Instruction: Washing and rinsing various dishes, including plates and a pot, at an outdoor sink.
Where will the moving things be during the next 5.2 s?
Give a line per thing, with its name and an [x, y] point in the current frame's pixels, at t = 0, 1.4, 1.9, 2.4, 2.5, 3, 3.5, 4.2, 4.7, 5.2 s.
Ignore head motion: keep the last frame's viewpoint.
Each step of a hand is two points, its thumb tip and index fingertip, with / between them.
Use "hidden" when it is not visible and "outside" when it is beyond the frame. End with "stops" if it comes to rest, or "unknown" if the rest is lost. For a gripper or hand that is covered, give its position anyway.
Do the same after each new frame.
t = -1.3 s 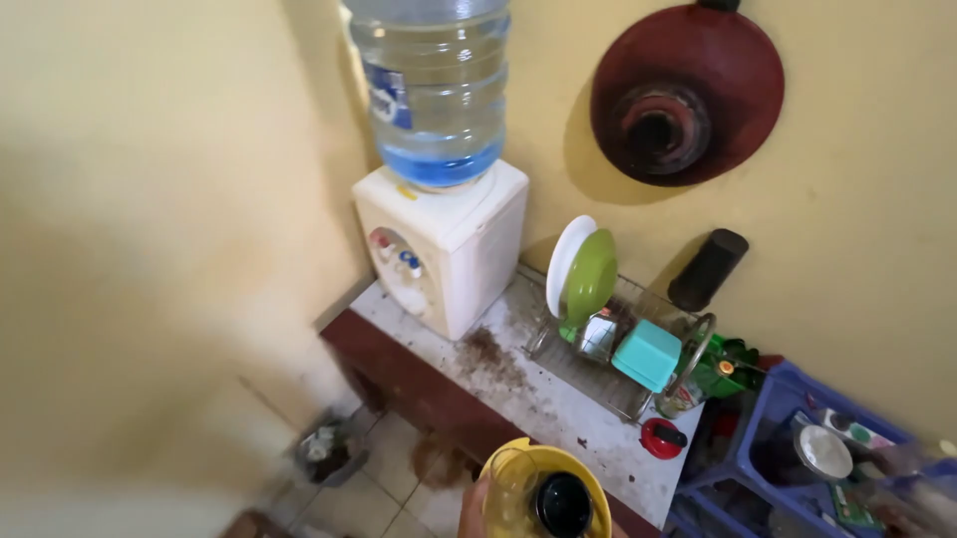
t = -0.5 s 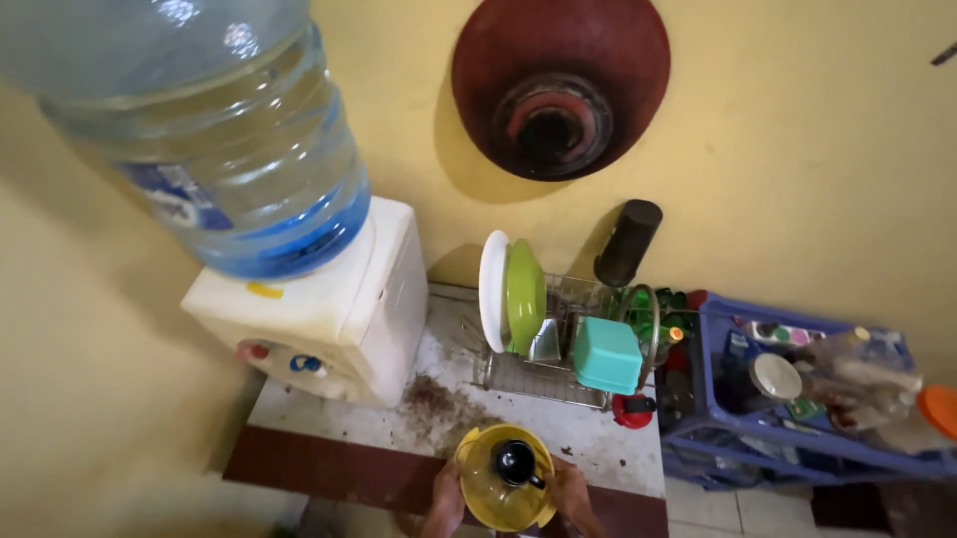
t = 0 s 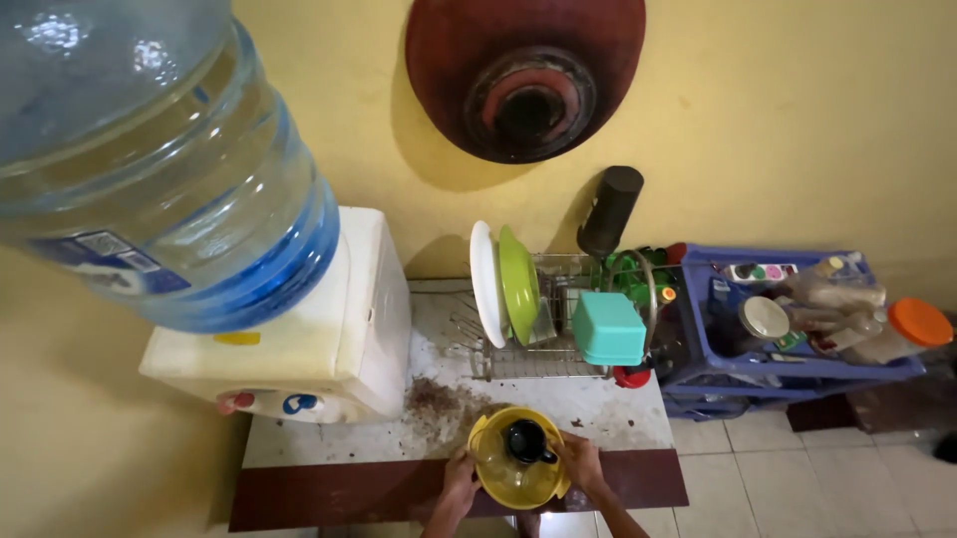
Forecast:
clear drinking glass: [492, 447] [490, 437] [545, 454] [537, 444] [524, 443] [430, 351] [447, 316] [465, 324] stops
left hand: [474, 450]/[480, 441] [513, 451]/[485, 420] [529, 440]/[532, 451] [502, 442]/[514, 453] [491, 443]/[508, 453] [500, 454]/[518, 461] [483, 467]/[497, 475] [485, 474]/[498, 480] [503, 479]/[507, 478] [550, 514]/[518, 460]
right hand: [551, 440]/[548, 433] [509, 482]/[523, 421] [539, 473]/[551, 426] [518, 462]/[532, 427] [512, 460]/[520, 419] [451, 367]/[417, 337] [445, 320]/[440, 292] [458, 327]/[461, 310] [439, 344]/[441, 307] [547, 460]/[551, 437]

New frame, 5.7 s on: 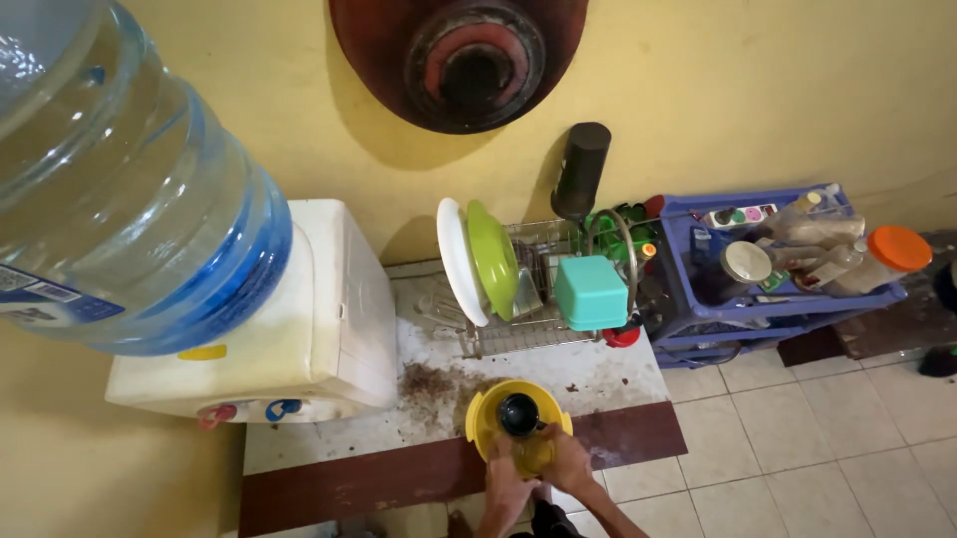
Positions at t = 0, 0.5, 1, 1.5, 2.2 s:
clear drinking glass: hidden hidden [521, 411] [508, 431] [506, 440]
left hand: [541, 479]/[513, 437] [530, 441]/[497, 400] [539, 430]/[497, 395] [530, 462]/[516, 453] [534, 465]/[491, 427]
right hand: [537, 464]/[546, 430] [517, 435]/[522, 391] [518, 432]/[526, 384] [498, 452]/[513, 407] [491, 454]/[525, 428]

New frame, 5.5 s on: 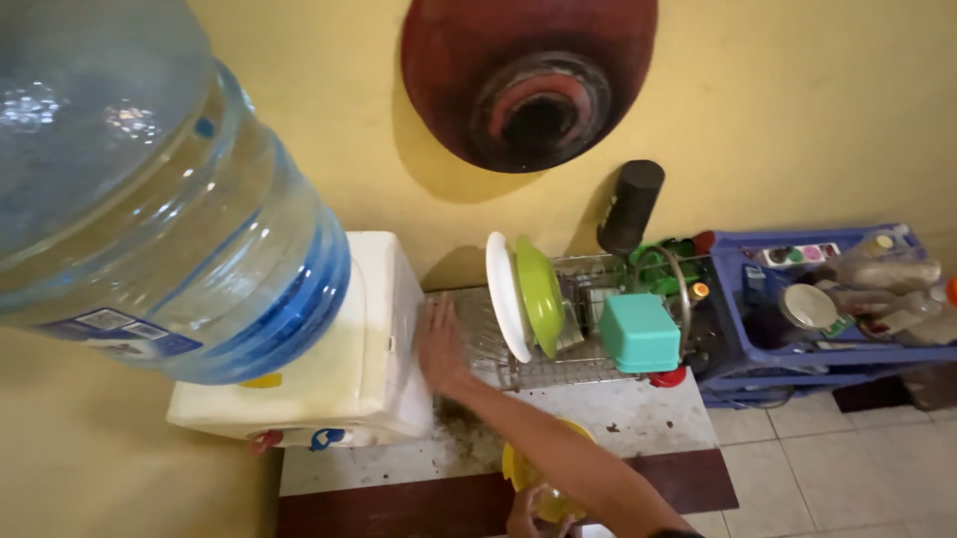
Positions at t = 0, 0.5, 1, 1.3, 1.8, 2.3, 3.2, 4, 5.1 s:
black mug: [556, 446] [556, 446] [553, 451] [549, 449] [568, 439] [589, 459] [575, 474] [457, 385] [478, 374]
left hand: [567, 527]/[542, 499] [569, 470]/[532, 433] [552, 482]/[545, 478] [533, 479]/[538, 488] [534, 480]/[535, 482] [611, 494]/[561, 433] [548, 454]/[579, 454] [568, 489]/[538, 461] [561, 498]/[545, 463]
right hand: [436, 345]/[432, 310] [585, 450]/[570, 428] [579, 470]/[575, 455] [572, 467]/[573, 459] [595, 464]/[599, 466] [601, 465]/[610, 473] [577, 514]/[579, 448] [479, 410]/[438, 370] [463, 388]/[453, 347]

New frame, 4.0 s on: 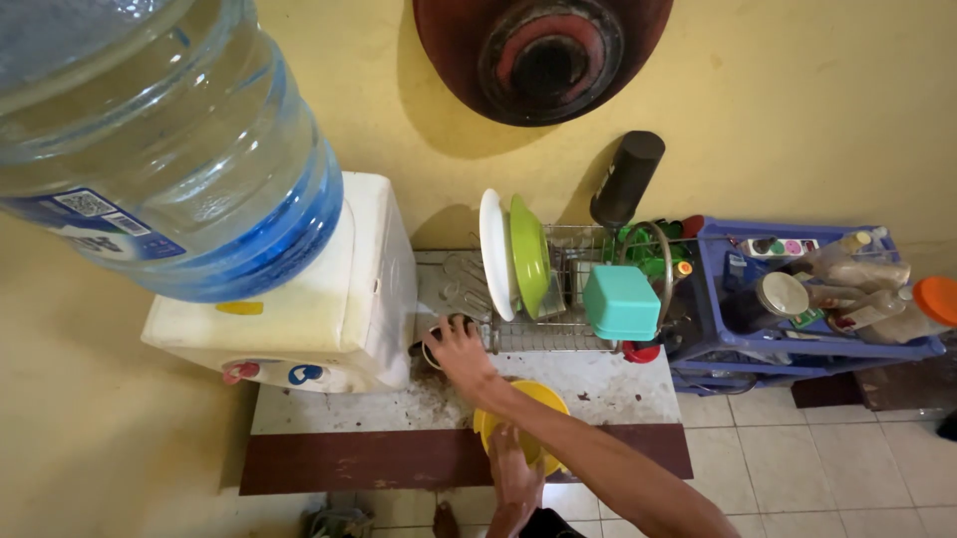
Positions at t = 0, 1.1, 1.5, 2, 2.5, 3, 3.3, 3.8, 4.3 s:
black mug: [444, 342] [463, 337] stops
clear drinking glass: hidden hidden [511, 442] [528, 440] [545, 438] [527, 435] [482, 399] [446, 233] [464, 242]
left hand: [541, 452]/[514, 423] [531, 461]/[520, 428] [538, 448]/[509, 421] [528, 437]/[505, 427] [518, 425]/[535, 441] [498, 430]/[518, 440] [498, 435]/[517, 436] [509, 441]/[524, 447] [503, 460]/[496, 462]
right hand: [462, 370]/[426, 327] [447, 349]/[441, 309] [447, 350]/[441, 309] [471, 403]/[469, 356] [535, 445]/[560, 431] [533, 457]/[543, 426] [487, 418]/[486, 383] [441, 252]/[433, 218] [458, 252]/[461, 236]

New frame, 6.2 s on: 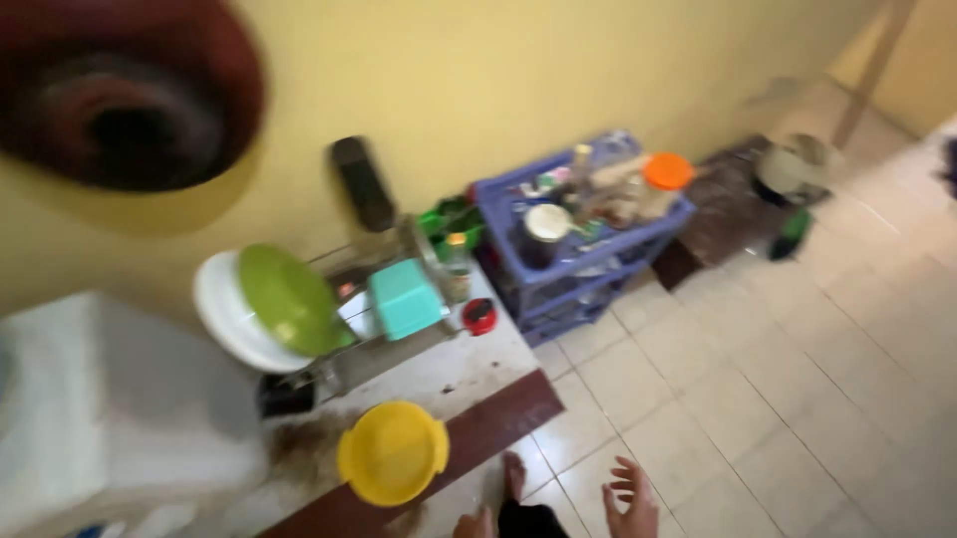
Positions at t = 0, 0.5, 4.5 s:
left hand: outside/[489, 521] [663, 435]/[661, 444] unknown
right hand: [603, 484]/[617, 455] [787, 490]/[798, 484] outside

